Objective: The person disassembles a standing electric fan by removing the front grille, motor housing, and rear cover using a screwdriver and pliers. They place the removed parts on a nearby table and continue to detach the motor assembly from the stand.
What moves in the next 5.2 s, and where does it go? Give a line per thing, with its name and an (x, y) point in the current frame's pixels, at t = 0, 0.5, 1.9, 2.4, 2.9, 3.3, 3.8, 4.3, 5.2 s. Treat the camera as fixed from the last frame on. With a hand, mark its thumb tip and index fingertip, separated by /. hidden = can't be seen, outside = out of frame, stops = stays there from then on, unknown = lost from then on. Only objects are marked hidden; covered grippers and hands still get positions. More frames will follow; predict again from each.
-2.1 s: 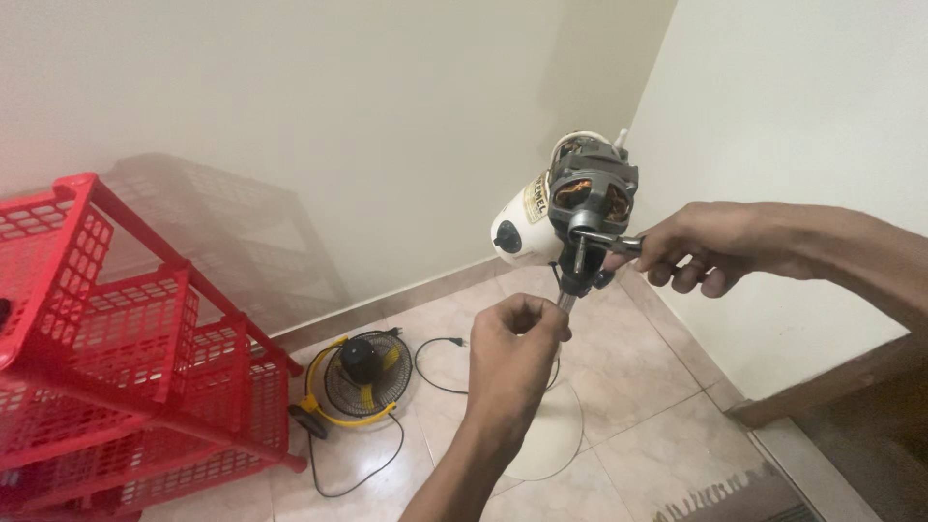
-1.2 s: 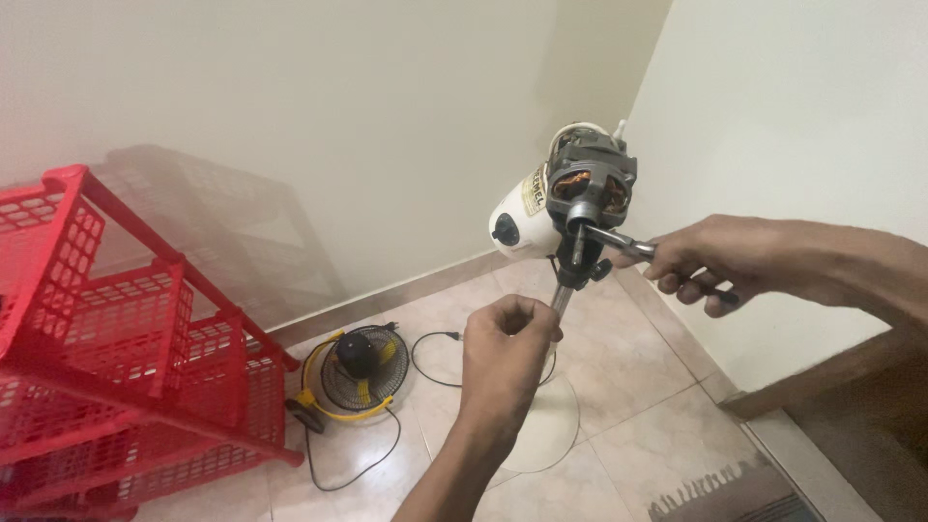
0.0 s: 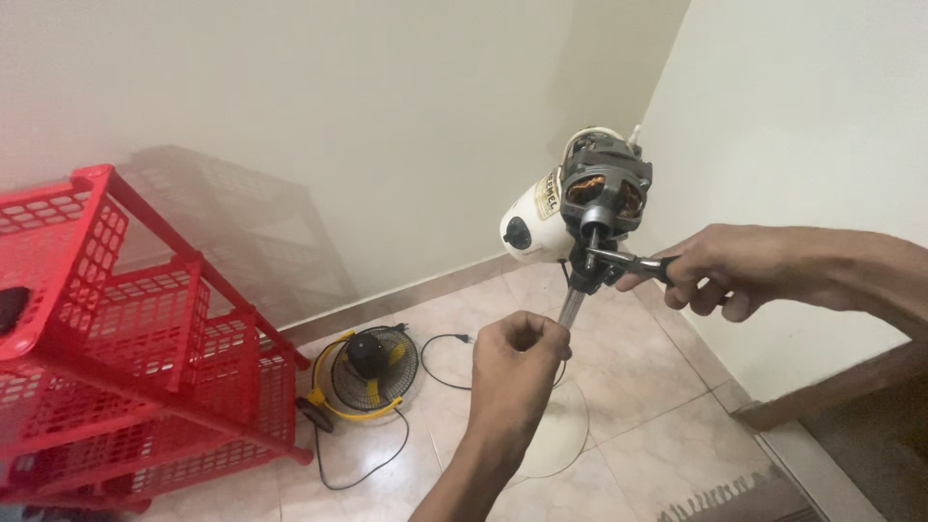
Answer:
black-handled needle-nose pliers: (652, 267) (656, 257) (684, 289) (686, 254) (684, 229) (663, 237) (678, 229) (641, 310) (712, 340)
left hand: (561, 333)/(565, 346) (563, 333)/(568, 348) (567, 340)/(569, 358) (571, 356)/(569, 368) (566, 348)/(559, 342) (560, 352)/(557, 345) (557, 352)/(553, 341) stops
right hand: (680, 294)/(642, 289) (665, 260)/(647, 277) (706, 316)/(677, 307) (686, 277)/(661, 271) (699, 235)/(716, 250) (680, 246)/(694, 259) (682, 239)/(707, 257) (650, 326)/(662, 332) (709, 382)/(712, 357)

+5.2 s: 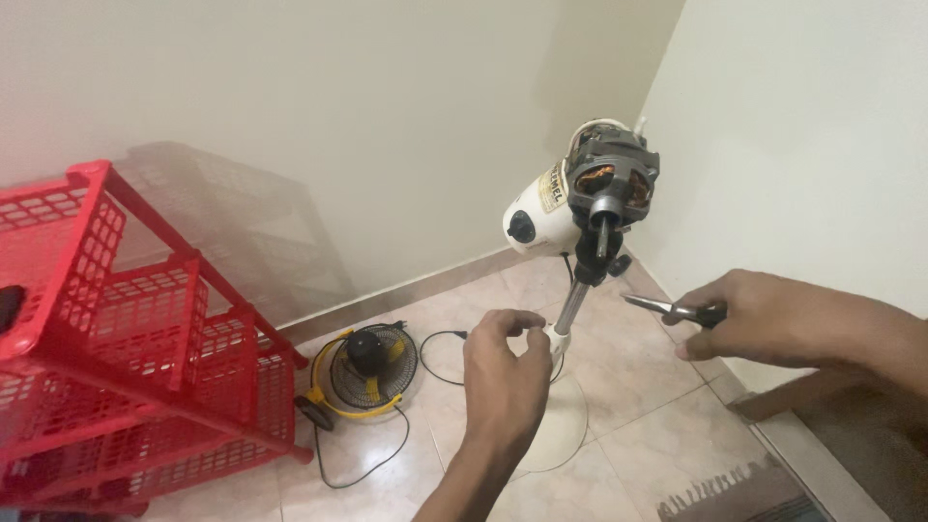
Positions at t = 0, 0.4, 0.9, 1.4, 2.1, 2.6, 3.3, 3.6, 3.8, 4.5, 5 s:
black-handled needle-nose pliers: (687, 313) (749, 368) (688, 244) (653, 215) (720, 271) (799, 326) (806, 324) (786, 306) (786, 310) (838, 302) (779, 303)
tiny tangle of thread: hidden hidden hidden hidden (654, 273) (733, 325) (726, 295) (710, 284) (717, 281) hidden hidden
left hand: (537, 329)/(537, 324) (542, 326)/(542, 324) (549, 333)/(548, 329) (548, 332)/(549, 328) (551, 336)/(549, 324) (566, 340)/(566, 333) (707, 302)/(691, 251) (753, 297)/(744, 256) (723, 285)/(716, 280) (584, 307)/(558, 282) (517, 323)/(494, 308)
right hand: (686, 353)/(688, 329) (735, 409)/(743, 406) (713, 280)/(673, 244) (658, 243)/(615, 209) (724, 292)/(710, 273) (809, 368)/(795, 344) (801, 375)/(804, 336) (798, 365)/(798, 319) (794, 368)/(784, 327) (829, 363)/(832, 330) (774, 358)/(768, 329)

